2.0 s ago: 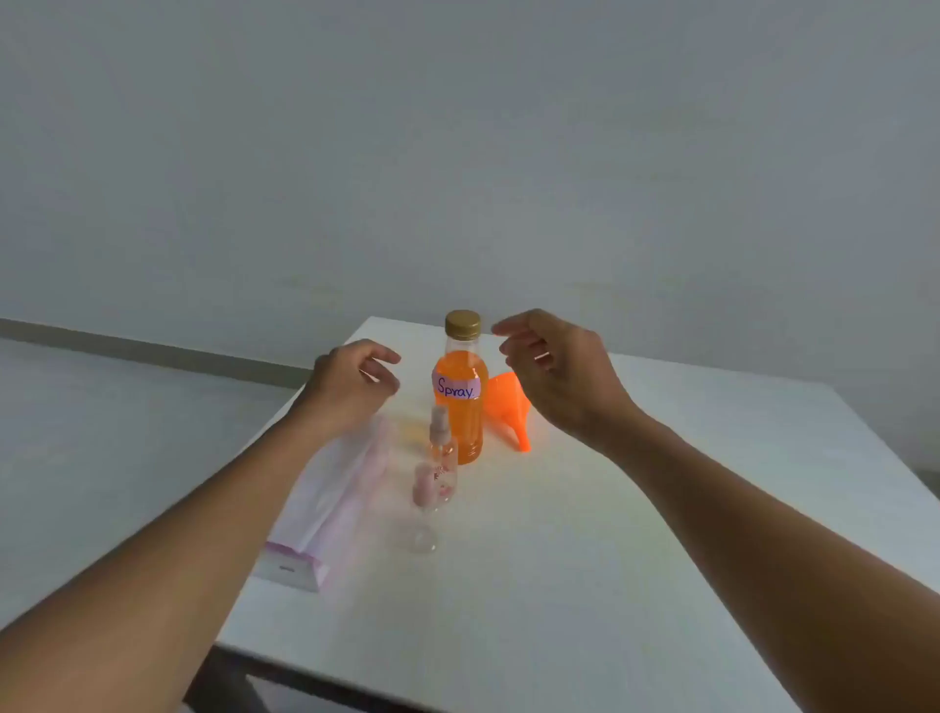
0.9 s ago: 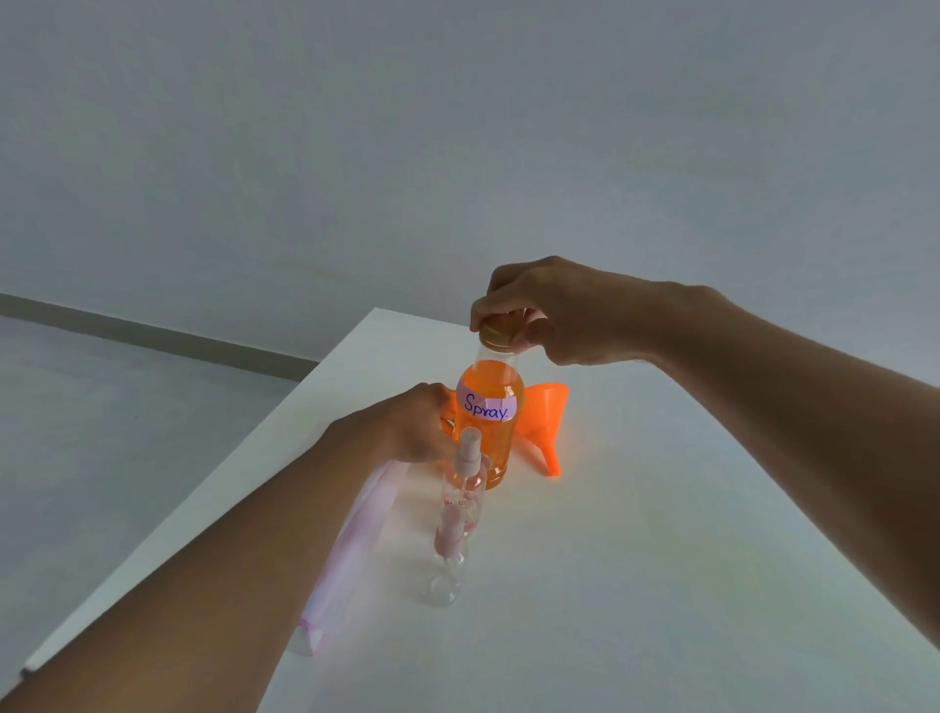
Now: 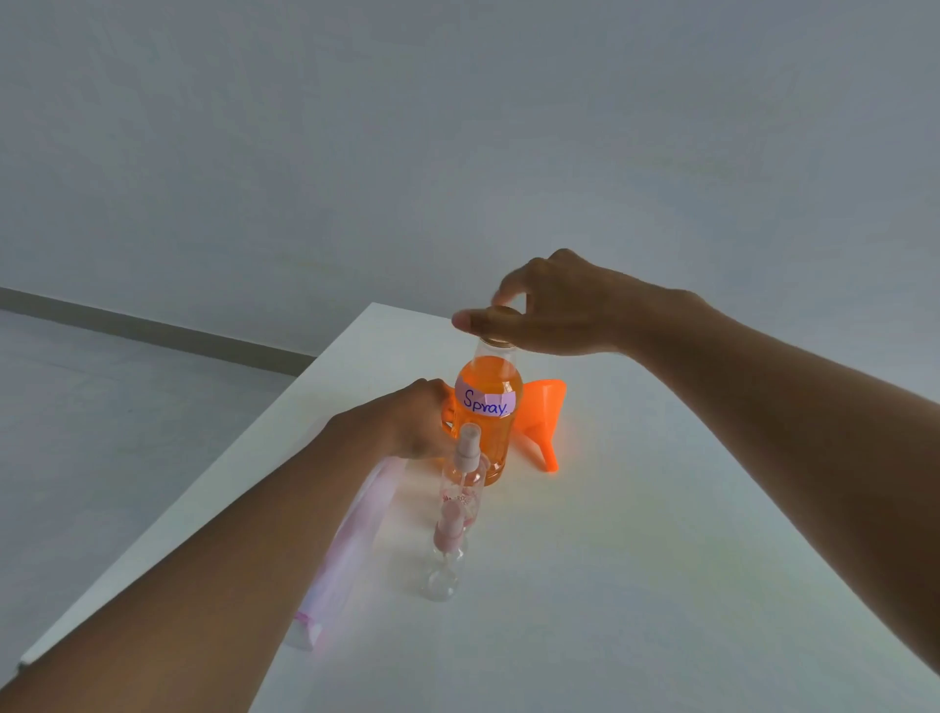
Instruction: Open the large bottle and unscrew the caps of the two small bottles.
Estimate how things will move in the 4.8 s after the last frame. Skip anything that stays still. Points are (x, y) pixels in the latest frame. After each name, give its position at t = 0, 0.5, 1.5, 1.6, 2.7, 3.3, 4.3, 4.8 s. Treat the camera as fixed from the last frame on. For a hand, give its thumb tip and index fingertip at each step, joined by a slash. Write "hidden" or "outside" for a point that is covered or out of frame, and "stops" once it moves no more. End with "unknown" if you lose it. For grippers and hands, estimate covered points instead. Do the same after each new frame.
gold screw cap: (501, 319) (579, 328) (530, 480) stops
small bottle with red pattern: (464, 490) (464, 490) (473, 477) (485, 458) (822, 655) (784, 644) (798, 670) (833, 638)
pale pink spray top with long tube: (468, 445) (468, 445) (463, 410) (497, 378) (886, 616) (865, 641) (882, 673) outside
left hand: (488, 445)/(479, 435) (475, 445)/(465, 442) (493, 472)/(467, 441) (511, 456)/(481, 423) (840, 646)/(818, 645) (825, 678)/(777, 610) (841, 705)/(795, 629) (846, 667)/(813, 616)
right hand: (464, 323)/(499, 314) (571, 360)/(569, 332) (556, 510)/(549, 493) (586, 507)/(578, 489) (889, 648)/(845, 600) (867, 639)/(832, 589) (856, 658)/(837, 655) outside

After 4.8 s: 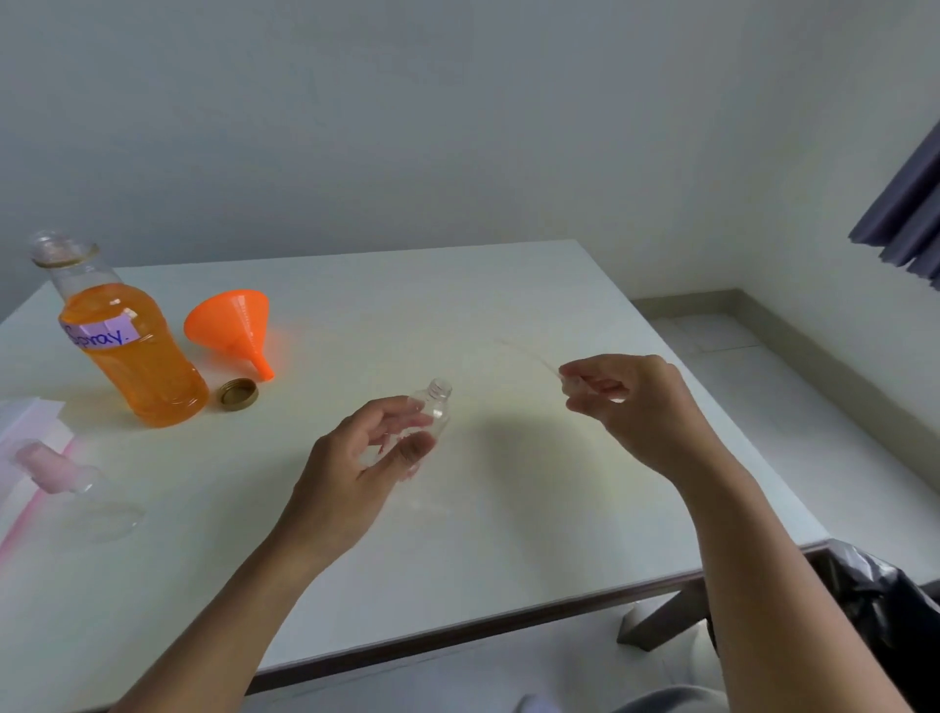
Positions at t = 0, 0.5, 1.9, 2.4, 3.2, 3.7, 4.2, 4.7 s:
small bottle with red pattern: (420, 419) (553, 396) (582, 406) stops
pale pink spray top with long tube: (577, 387) (616, 390) stops
small plain clear bottle: (103, 507) (103, 507) (103, 507) (182, 474) (336, 458) (350, 448) (349, 463) (343, 472)
pink spray top with short tube: (50, 468) (50, 468) (50, 468) (171, 432) (383, 416) (385, 406) (396, 431) (397, 446)
left hand: (429, 436)/(425, 409) (583, 415)/(549, 379) (157, 536)/(118, 504) (211, 469)/(186, 454) (356, 463)/(359, 439) (351, 460)/(364, 436) (356, 473)/(362, 443) (362, 482)/(369, 451)
right hand: (571, 395)/(562, 376) (616, 387)/(615, 382) (401, 524)/(393, 479) (327, 532)/(339, 462) (365, 422)/(372, 442) (398, 406)/(401, 351) (367, 426)/(385, 389) (381, 433)/(393, 432)

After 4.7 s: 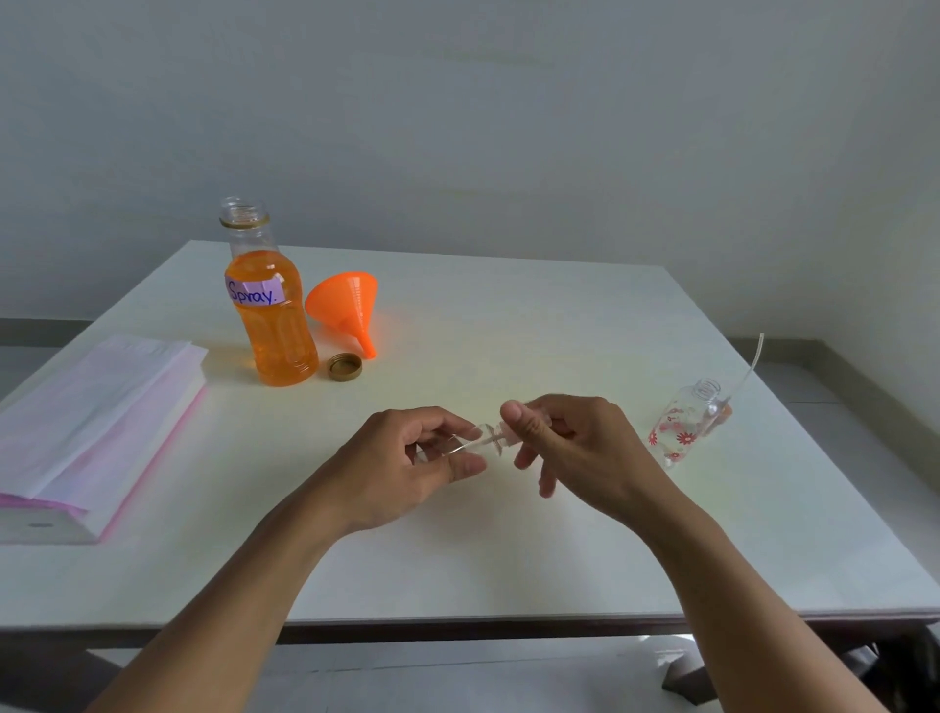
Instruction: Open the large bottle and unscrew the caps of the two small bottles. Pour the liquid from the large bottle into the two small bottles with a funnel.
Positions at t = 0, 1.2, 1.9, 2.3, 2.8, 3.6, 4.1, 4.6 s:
large bottle labeled Spray: (266, 295) (266, 295) (266, 295) (266, 295) (266, 295) (258, 295) (346, 374) (387, 371)
orange funnel: (345, 304) (345, 304) (345, 304) (345, 304) (345, 304) (376, 235) (562, 293) (544, 323)
small plain clear bottle: (455, 448) (499, 424) (517, 437) stops
pink spray top with short tube: (514, 431) (573, 416) stops
left hand: (480, 459)/(480, 434) (522, 455)/(494, 425) (497, 487)/(475, 418) (278, 396)/(261, 364) (289, 323)/(222, 281) (294, 318)/(259, 284) (370, 405)/(341, 350) (408, 403)/(377, 348)
right hand: (505, 416)/(506, 419) (574, 403)/(576, 390) (576, 464)/(606, 415) (446, 542)/(435, 530) (336, 322)/(377, 292) (343, 256)/(426, 190) (518, 336)/(600, 240) (512, 367)/(577, 274)

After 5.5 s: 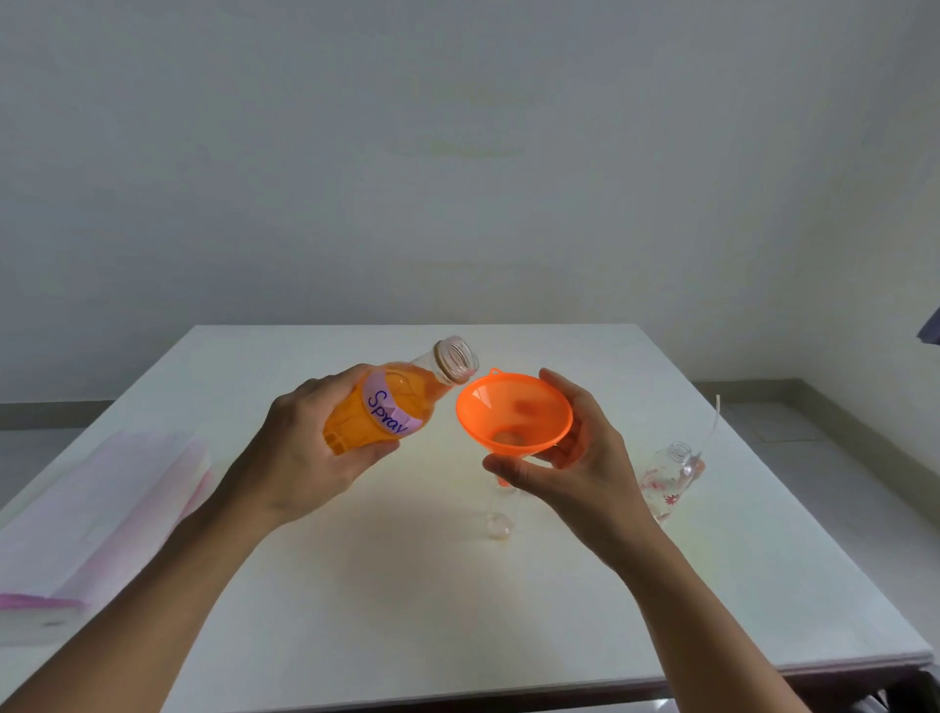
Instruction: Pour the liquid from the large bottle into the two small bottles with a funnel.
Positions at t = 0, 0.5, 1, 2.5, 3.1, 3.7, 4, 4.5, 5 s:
large bottle labeled Spray: (391, 403) (403, 388) (399, 375) (403, 375) (407, 375) (413, 375) (468, 367) (567, 366) (580, 367)
orange funnel: (514, 418) (521, 417) (519, 415) (522, 414) (523, 412) (534, 402) (649, 361) (761, 382) (709, 398)
left hand: (398, 448)/(383, 377) (390, 427)/(399, 351) (385, 411)/(396, 332) (383, 409)/(400, 333) (401, 414)/(402, 335) (422, 417)/(402, 343) (475, 408)/(451, 329) (577, 407)/(549, 326) (582, 406)/(562, 325)
right hand: (490, 476)/(537, 371) (493, 472)/(543, 373) (491, 471)/(541, 370) (497, 467)/(543, 370) (503, 465)/(546, 365) (507, 453)/(558, 358) (613, 412)/(679, 321) (728, 409)/(790, 348) (672, 434)/(741, 361)

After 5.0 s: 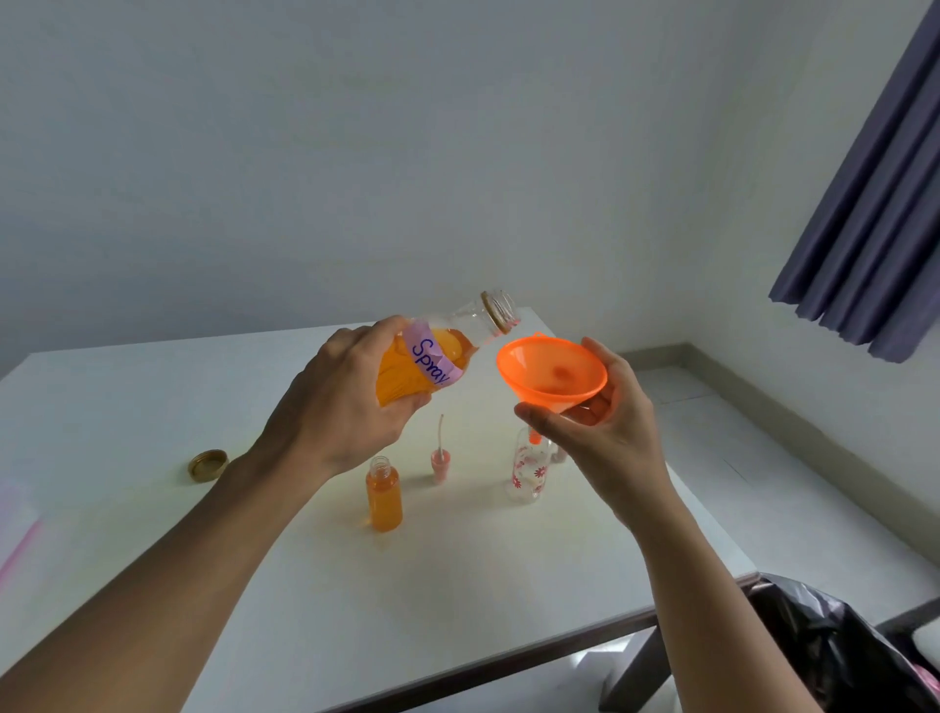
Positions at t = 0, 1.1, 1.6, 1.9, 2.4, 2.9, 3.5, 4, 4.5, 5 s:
left hand: (434, 397)/(408, 317) (406, 378)/(418, 304) (403, 375)/(418, 304) (402, 376)/(417, 302) (399, 375)/(416, 303) (399, 377)/(417, 303) (402, 378)/(417, 304) (403, 374)/(418, 300) (404, 373)/(421, 300) (411, 376)/(422, 304)

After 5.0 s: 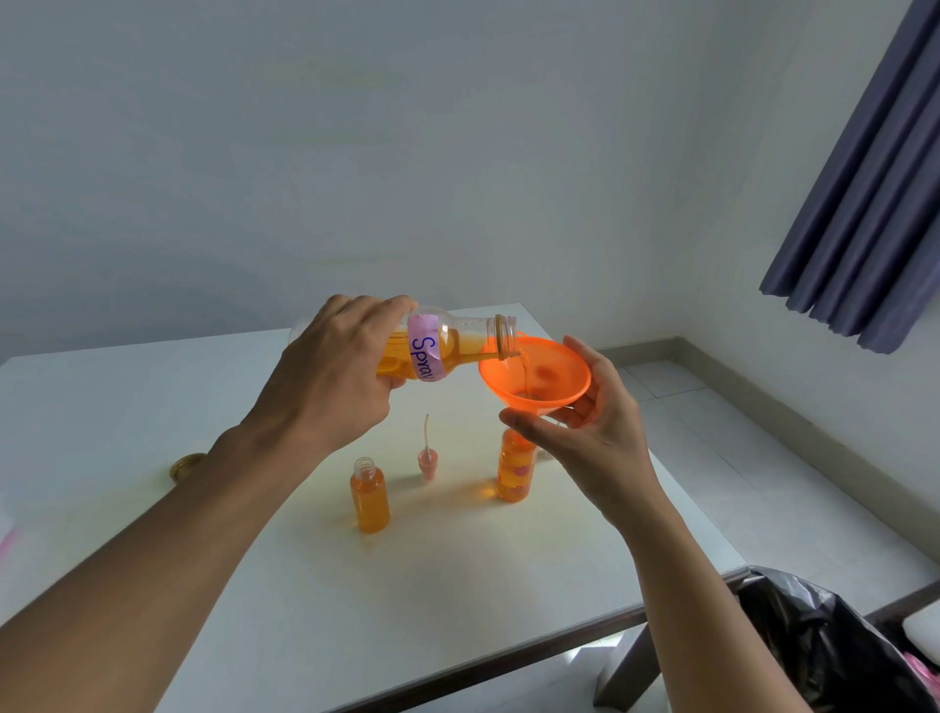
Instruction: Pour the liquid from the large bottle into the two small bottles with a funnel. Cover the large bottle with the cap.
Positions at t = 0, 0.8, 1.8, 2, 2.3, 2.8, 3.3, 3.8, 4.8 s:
large bottle labeled Spray: (420, 347) (396, 353) (66, 383) (45, 405) (52, 421) (60, 421) (79, 420) (83, 418) (89, 417)
gold screw cap: (186, 468) (186, 468) (186, 468) (186, 468) (186, 468) (186, 468) (186, 468) (183, 467) outside
orange funnel: (535, 376) (536, 366) (192, 342) (177, 380) (171, 399) (170, 409) (140, 415) stops
left hand: (395, 376)/(404, 302) (401, 391)/(374, 311) (107, 395)/(30, 366) (84, 411)/(7, 388) (88, 425)/(10, 403) (104, 428)/(21, 406) (120, 468)/(56, 441) stops
right hand: (504, 422)/(563, 338) (508, 411)/(568, 326) (176, 356)/(254, 302) (162, 394)/(231, 341) (151, 413)/(217, 358) (152, 426)/(217, 367) (187, 428)/(217, 385) (174, 472)/(185, 466) outside/(15, 288)

